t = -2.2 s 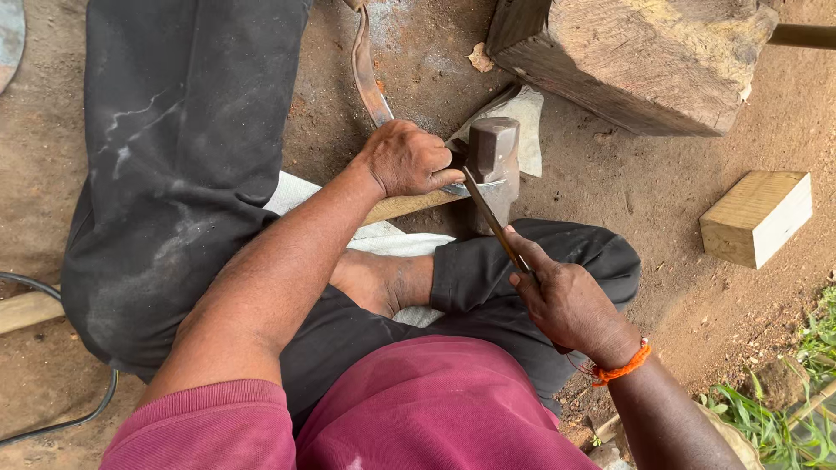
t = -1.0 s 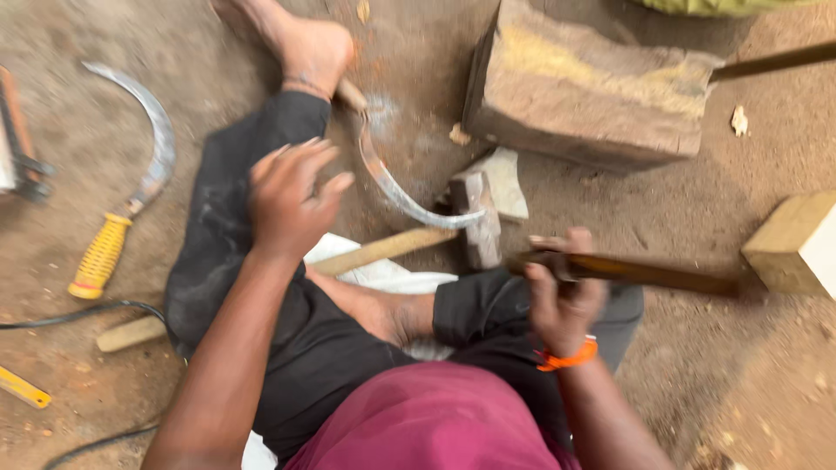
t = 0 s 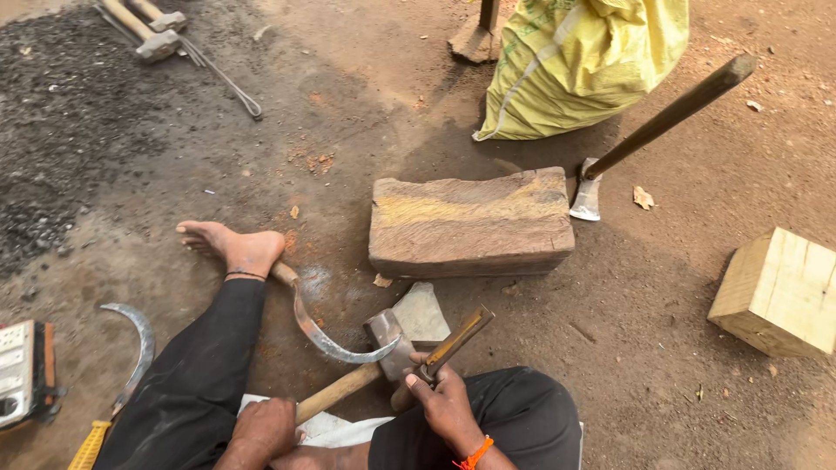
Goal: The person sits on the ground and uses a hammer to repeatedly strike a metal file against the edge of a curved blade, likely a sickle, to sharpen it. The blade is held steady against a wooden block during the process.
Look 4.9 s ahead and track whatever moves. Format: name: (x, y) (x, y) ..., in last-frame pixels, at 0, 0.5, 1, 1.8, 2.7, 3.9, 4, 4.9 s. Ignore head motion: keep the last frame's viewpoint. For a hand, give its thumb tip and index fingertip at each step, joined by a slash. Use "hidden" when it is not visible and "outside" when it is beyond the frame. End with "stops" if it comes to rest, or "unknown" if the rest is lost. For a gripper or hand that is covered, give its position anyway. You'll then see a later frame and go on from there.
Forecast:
metal file with wooden handle: (441, 355) (433, 359) (435, 361) (418, 357) (414, 333) (407, 378) (390, 381) (317, 354)
sickle with wooden handle: (310, 329) (310, 329) (310, 329) (302, 339) (286, 331) (275, 318) (281, 320) (291, 335)
left hand: (302, 432)/(284, 419) (294, 447)/(278, 428) (280, 445)/(266, 425) (319, 343)/(324, 340) (300, 341)/(303, 332) (324, 348)/(314, 345) (334, 351)/(322, 352) (344, 362)/(330, 359)
right hand: (409, 378)/(412, 358) (402, 386)/(404, 368) (403, 385)/(408, 365) (399, 373)/(402, 361) (400, 358)/(400, 349) (409, 408)/(419, 406) (391, 408)/(398, 387) (324, 374)/(310, 339)

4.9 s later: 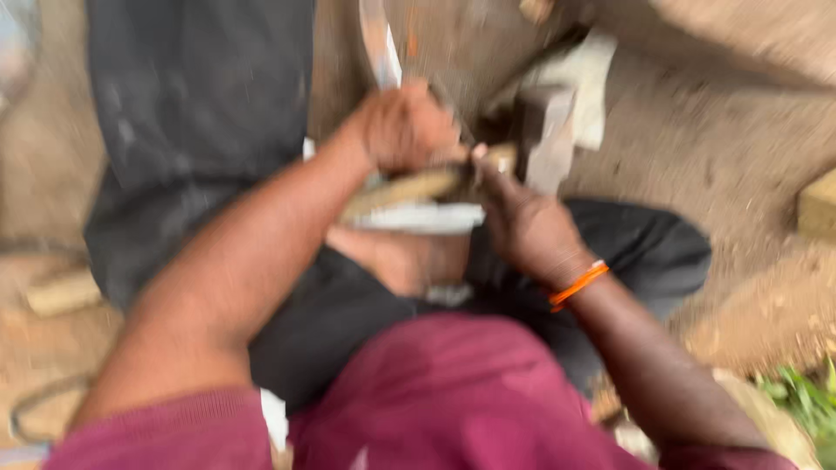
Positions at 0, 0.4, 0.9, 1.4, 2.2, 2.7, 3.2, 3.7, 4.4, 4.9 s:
metal file with wooden handle: (475, 157) (482, 147) (520, 221) (509, 220) (508, 226) (507, 222) (514, 211) (507, 211) (503, 170) (508, 227)
sickle with wooden handle: (387, 72) (398, 70) (390, 49) (385, 63) (384, 63) (387, 67) (386, 61) (390, 61) (378, 65) (375, 66)
left hand: (468, 150)/(439, 132) (469, 142)/(444, 125) (464, 144)/(430, 134) (457, 151)/(425, 143) (462, 153)/(428, 142) (462, 155)/(431, 145) (463, 147)/(431, 137) (466, 159)/(432, 142) (463, 148)/(432, 138) (464, 153)/(431, 134)
right hand: (480, 192)/(471, 125) (478, 194)/(479, 115) (529, 268)/(533, 207) (503, 249)/(500, 186) (523, 280)/(524, 222) (498, 254)/(498, 184) (527, 254)/(524, 196) (498, 241)/(497, 181) (502, 212)/(504, 153) (512, 260)/(510, 197)

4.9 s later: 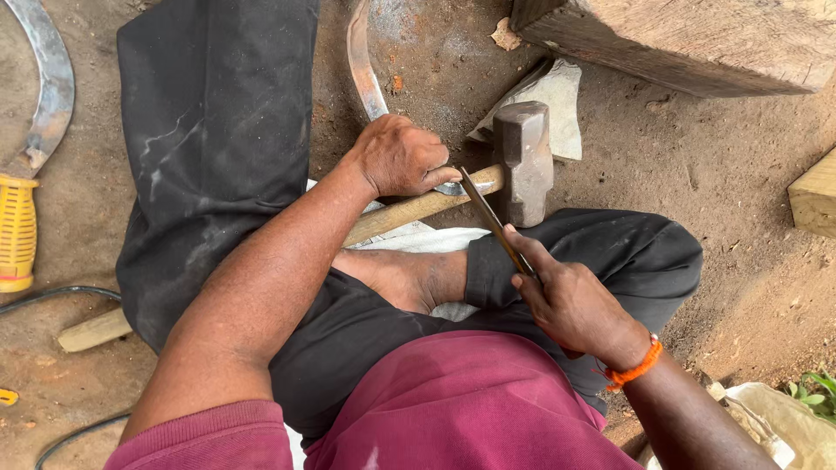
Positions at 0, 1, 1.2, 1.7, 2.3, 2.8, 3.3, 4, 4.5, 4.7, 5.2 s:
metal file with wooden handle: (504, 239) (502, 236) (504, 239) (470, 188) (508, 218) (471, 197) (471, 191) (492, 224) (457, 180) (498, 166) (499, 241)
right hand: (510, 269)/(503, 212) (520, 284)/(515, 227) (516, 281)/(511, 222) (471, 223)/(469, 163) (517, 260)/(513, 209) (475, 231)/(469, 176) (476, 218)/(469, 165) (481, 251)/(479, 190) (468, 221)/(462, 165) (510, 221)/(512, 165) (513, 284)/(507, 226)

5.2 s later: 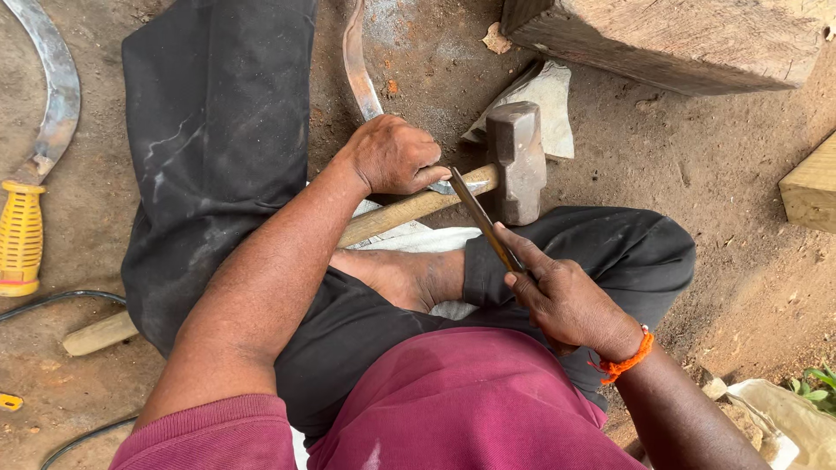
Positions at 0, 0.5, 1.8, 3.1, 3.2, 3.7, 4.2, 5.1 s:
metal file with wooden handle: (496, 239) (454, 185) (456, 184) (503, 217) (495, 224) (512, 217) (469, 189) (498, 231)
left hand: (447, 174)/(421, 164) (452, 165)/(415, 163) (454, 165)/(420, 163) (425, 173)/(408, 157) (433, 175)/(412, 165) (446, 172)/(419, 172) stops
right hand: (512, 281)/(503, 224) (459, 218)/(454, 159) (467, 216)/(462, 165) (517, 253)/(507, 209) (513, 257)/(502, 211) (538, 259)/(527, 213) (479, 225)/(472, 168) (515, 274)/(508, 221)

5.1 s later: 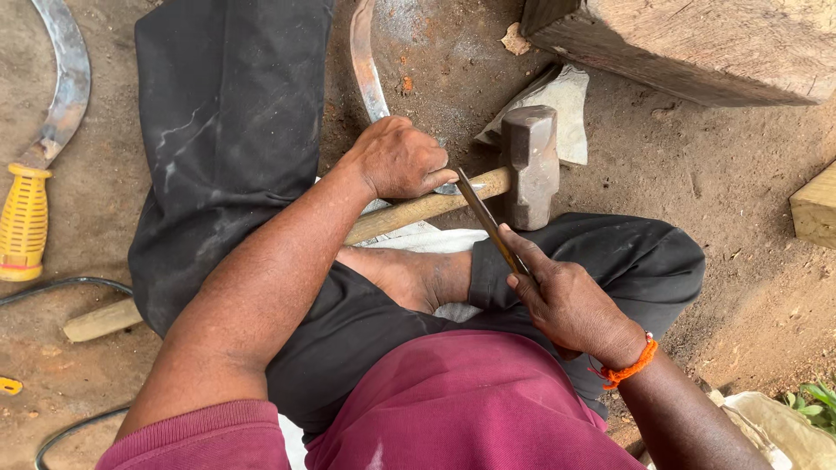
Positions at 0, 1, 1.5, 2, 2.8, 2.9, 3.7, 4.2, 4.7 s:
metal file with wooden handle: (502, 240) (500, 204) (469, 186) (462, 188) (460, 187) (482, 216) (506, 243) (498, 239) (504, 235)
right hand: (517, 285)/(512, 231) (507, 242)/(503, 192) (477, 228)/(469, 178) (469, 217)/(462, 173) (473, 220)/(463, 167) (490, 252)/(484, 203) (520, 279)/(514, 228) (503, 273)/(493, 219) (524, 273)/(519, 223)

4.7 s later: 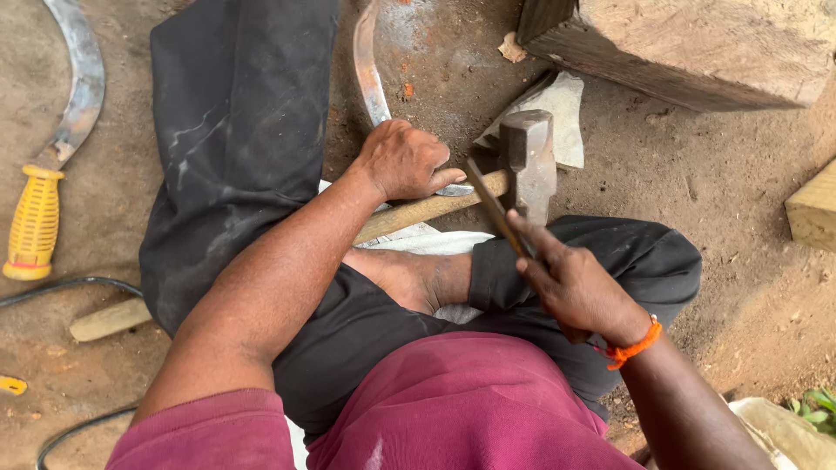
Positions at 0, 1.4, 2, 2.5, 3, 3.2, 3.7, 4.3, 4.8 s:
metal file with wooden handle: (508, 230) (487, 186) (505, 241) (499, 236) (476, 202) (486, 178) (496, 231) (462, 178) (510, 239)
right hand: (528, 267)/(524, 218) (483, 212)/(479, 156) (516, 276)/(511, 221) (498, 259)/(490, 202) (488, 235)/(478, 190) (487, 215)/(486, 162) (501, 255)/(494, 204) (468, 206)/(462, 162) (522, 276)/(516, 223)

